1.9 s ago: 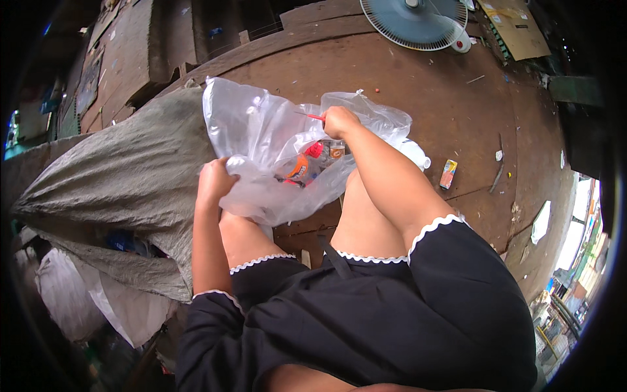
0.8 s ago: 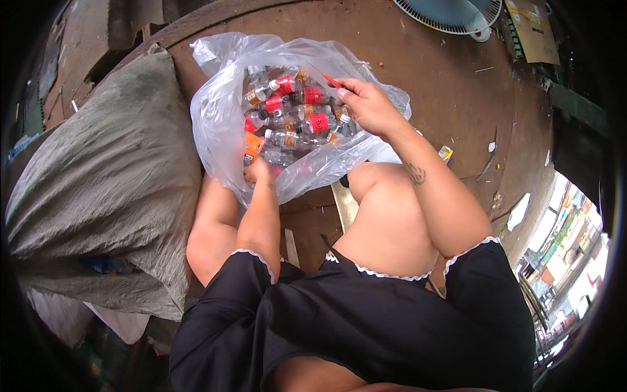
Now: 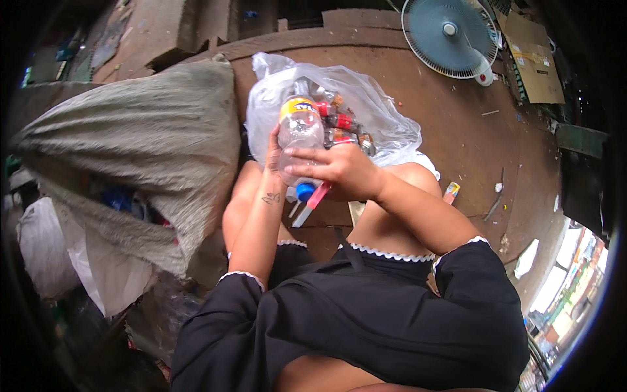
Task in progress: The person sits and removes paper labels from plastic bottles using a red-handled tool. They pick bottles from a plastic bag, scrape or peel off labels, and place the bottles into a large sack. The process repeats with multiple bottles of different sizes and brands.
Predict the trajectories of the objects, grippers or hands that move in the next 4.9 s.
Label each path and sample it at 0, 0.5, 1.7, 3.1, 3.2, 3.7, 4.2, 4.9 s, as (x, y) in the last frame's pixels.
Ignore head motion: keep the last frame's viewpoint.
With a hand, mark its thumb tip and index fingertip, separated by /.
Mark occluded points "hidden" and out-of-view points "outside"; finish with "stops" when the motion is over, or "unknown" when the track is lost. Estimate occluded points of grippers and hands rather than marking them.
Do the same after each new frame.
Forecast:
red-handled utility knife: (315, 200) (148, 202) (253, 225) (274, 159) (269, 174) (286, 206) (213, 222) (161, 178)
large clear bottle with blue cap: (301, 137) (212, 261) (191, 226) (183, 285) (183, 292) (146, 231) (132, 240) (137, 275)
orange Royal label: (299, 110) (239, 293) (223, 230) (244, 225) (248, 227) (223, 231) (191, 265) (145, 213)
left hand: (273, 124)/(309, 121) (183, 241)/(168, 211) (132, 186)/(136, 181) (110, 266)/(109, 247) (110, 274)/(108, 256) (97, 260)/(97, 242) (111, 274)/(110, 258) (141, 334)/(134, 325)
right hand: (316, 186)/(294, 173) (171, 241)/(156, 205) (250, 229)/(256, 235) (276, 171)/(261, 163) (282, 181)/(266, 174) (253, 237)/(249, 199) (200, 245)/(199, 235) (162, 196)/(153, 192)

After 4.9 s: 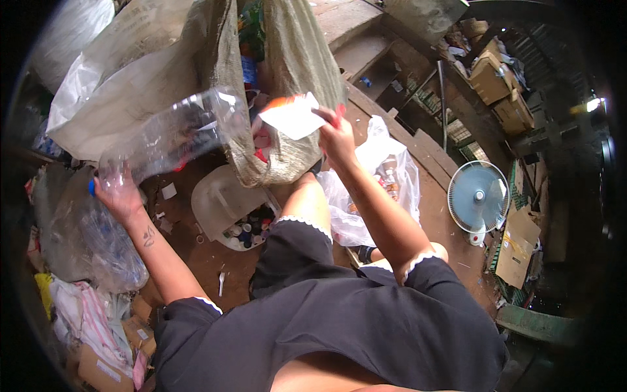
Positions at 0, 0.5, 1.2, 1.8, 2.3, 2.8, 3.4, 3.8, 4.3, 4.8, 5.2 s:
red-handled utility knife: (338, 116) (319, 149) (356, 204) (357, 207) (363, 224) (369, 178) (361, 179) (353, 189) (362, 181) (365, 182) (334, 208)
large clear bottle with blue cap: (174, 135) (215, 189) (299, 164) (299, 179) (302, 178) (302, 160) (304, 161) stops
orange Royal label: (291, 114) (256, 120) stops
small white label scrap: hidden hidden hidden hidden hidden (342, 179) (349, 184) (344, 191) (349, 187) (347, 192) (318, 224)
left hand: (93, 181)/(98, 165) (126, 174)/(133, 137) (297, 98)/(294, 82) (285, 110)/(282, 84) (278, 110)/(275, 92) (282, 94)/(275, 74) (283, 96)/(276, 79) (281, 96)/(275, 81) (290, 98)/(284, 81) stops
right hand: (318, 123)/(312, 113) (314, 158)/(314, 148) (335, 219)/(337, 203) (333, 220)/(339, 218) (339, 236)/(340, 234) (348, 183)/(345, 182) (340, 189)/(341, 188) (331, 211)/(346, 202) (339, 192)/(342, 189) (338, 192)/(338, 190) (325, 208)/(328, 210)

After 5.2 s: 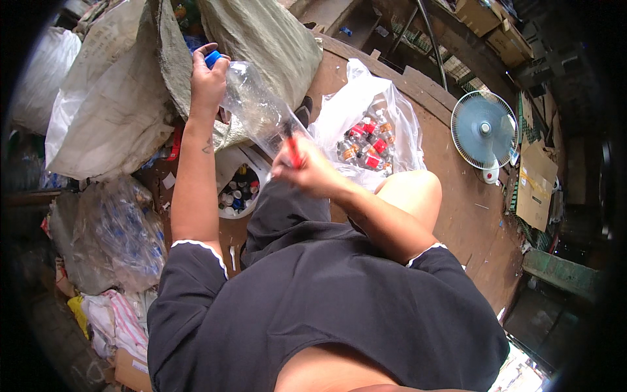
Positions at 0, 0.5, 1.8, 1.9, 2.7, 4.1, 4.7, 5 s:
red-handled utility knife: (293, 150) (226, 61) (385, 167) (391, 169) (416, 170) (392, 145) (421, 118) (399, 128)
large clear bottle with blue cap: (260, 108) (176, 189) (294, 200) (294, 202) (292, 173) (214, 107) hidden hidden
small white label scrap: (279, 171) (202, 63) hidden hidden hidden hidden hidden hidden
left hand: (223, 59)/(213, 46) (113, 155)/(100, 134) (164, 255)/(156, 229) (160, 251)/(156, 229) (188, 170)/(192, 152) (122, 149)/(128, 135) (239, 79)/(223, 55) (320, 69)/(307, 55)
right hand: (283, 152)/(287, 153) (220, 83)/(230, 70) (400, 169)/(355, 168) (404, 174)/(360, 165) (395, 183)/(382, 151) (381, 159)/(370, 138) (415, 126)/(408, 129) (397, 135)/(397, 132)

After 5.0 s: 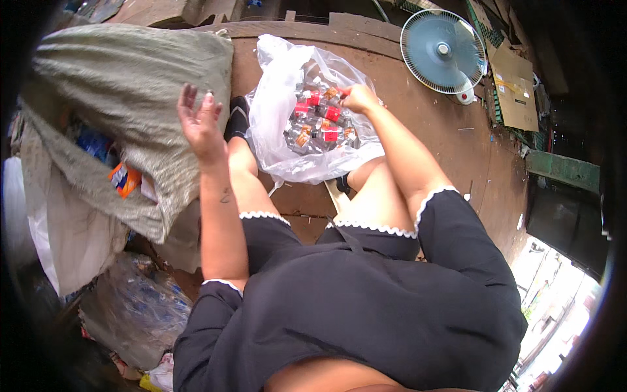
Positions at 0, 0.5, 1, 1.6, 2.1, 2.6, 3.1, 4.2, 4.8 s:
red-handled utility knife: (343, 94) (334, 95) (325, 96) (297, 168) (317, 192) (321, 164) (328, 186) (331, 195) (352, 201)
small clear Coca-Cola bottle: (331, 134) (331, 137) (307, 104) (264, 161) (254, 184) (277, 225) (267, 183) (300, 170) (322, 183)
red Coca-Cola label: (330, 134) (330, 137) (306, 102) (267, 163) (257, 191) (286, 211) (245, 189) (257, 169) (112, 169)
black bottle cap: hidden (316, 138) (296, 78) (237, 109) (209, 132) (270, 155) (263, 112) (293, 109) (314, 114)
left hand: (207, 99)/(189, 88) (243, 97)/(232, 89) (280, 99)/(278, 97) (234, 159)/(248, 119) (213, 191)/(244, 138) (234, 248)/(299, 204) (275, 213)/(251, 148) (296, 182)/(276, 149) (122, 164)/(109, 162)
right hand: (344, 104)/(343, 99) (340, 142)/(337, 134) (307, 114)/(309, 108) (302, 164)/(293, 179) (328, 209)/(316, 179) (336, 186)/(316, 159) (343, 194)/(332, 189) (301, 213)/(302, 172) (336, 201)/(327, 163)

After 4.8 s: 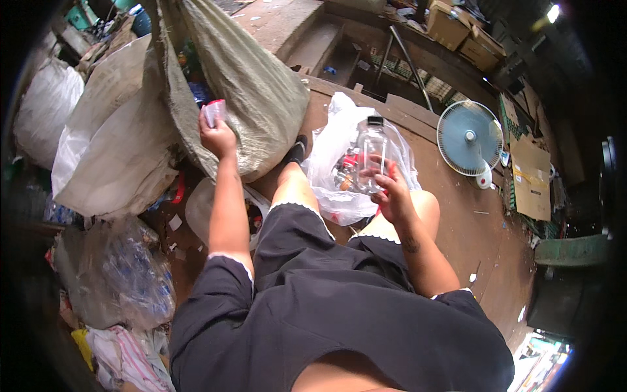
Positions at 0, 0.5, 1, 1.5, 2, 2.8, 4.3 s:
red-handled utility knife: (386, 184) (372, 189) (358, 192) (336, 193) (328, 203) (370, 178) (372, 163)
small clear Coca-Cola bottle: (372, 157) (347, 163) (320, 201) (294, 206) (296, 198) hidden hidden
red Coca-Cola label: (214, 113) (218, 145) stops
black bottle cap: (375, 121) (326, 137) (281, 187) (254, 200) (228, 212) hidden hidden
left hand: (219, 116)/(210, 110) (228, 134)/(230, 124) (280, 172)/(271, 182) (258, 201)/(262, 183) (230, 201)/(235, 212) (90, 122)/(90, 120) (332, 134)/(331, 134)
right hand: (377, 176)/(374, 159) (367, 176)/(357, 164) (330, 214)/(323, 187) (310, 219)/(306, 191) (309, 213)/(308, 186) (360, 180)/(355, 168) (358, 167)/(359, 173)

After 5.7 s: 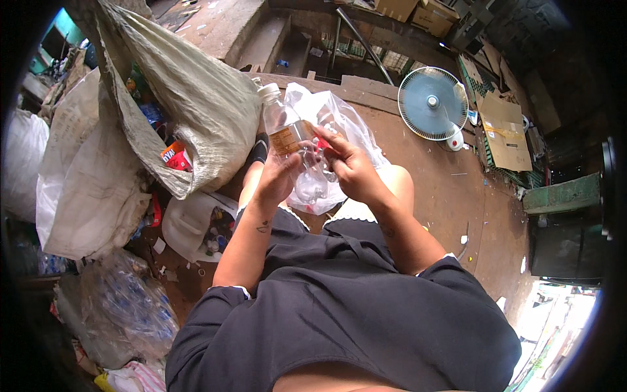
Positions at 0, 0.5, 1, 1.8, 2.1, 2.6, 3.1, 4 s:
red-handled utility knife: (323, 145) (333, 144) (293, 141) (293, 132) (299, 141) hidden hidden (310, 168)
slim clear bottle with white cap: (289, 140) (281, 138) (259, 162) (173, 128) (169, 134) (213, 139) (244, 140) (278, 133)
brown-orange bottle label: (289, 137) (280, 136) (258, 162) (164, 121) (159, 128) (210, 135) (246, 140) (177, 132)
left hand: (286, 151)/(302, 131) (284, 157)/(288, 125) (260, 187)/(270, 149) (167, 128)/(176, 120) (158, 132)/(172, 127) (215, 162)/(230, 143) (261, 163)/(239, 136) (179, 134)/(185, 133)
right hand: (326, 153)/(316, 127) (342, 152)/(327, 142) (297, 143)/(290, 143) (291, 141)/(285, 131) (300, 148)/(291, 138) (250, 133)/(259, 144) (257, 136)/(270, 152) (292, 172)/(285, 158)

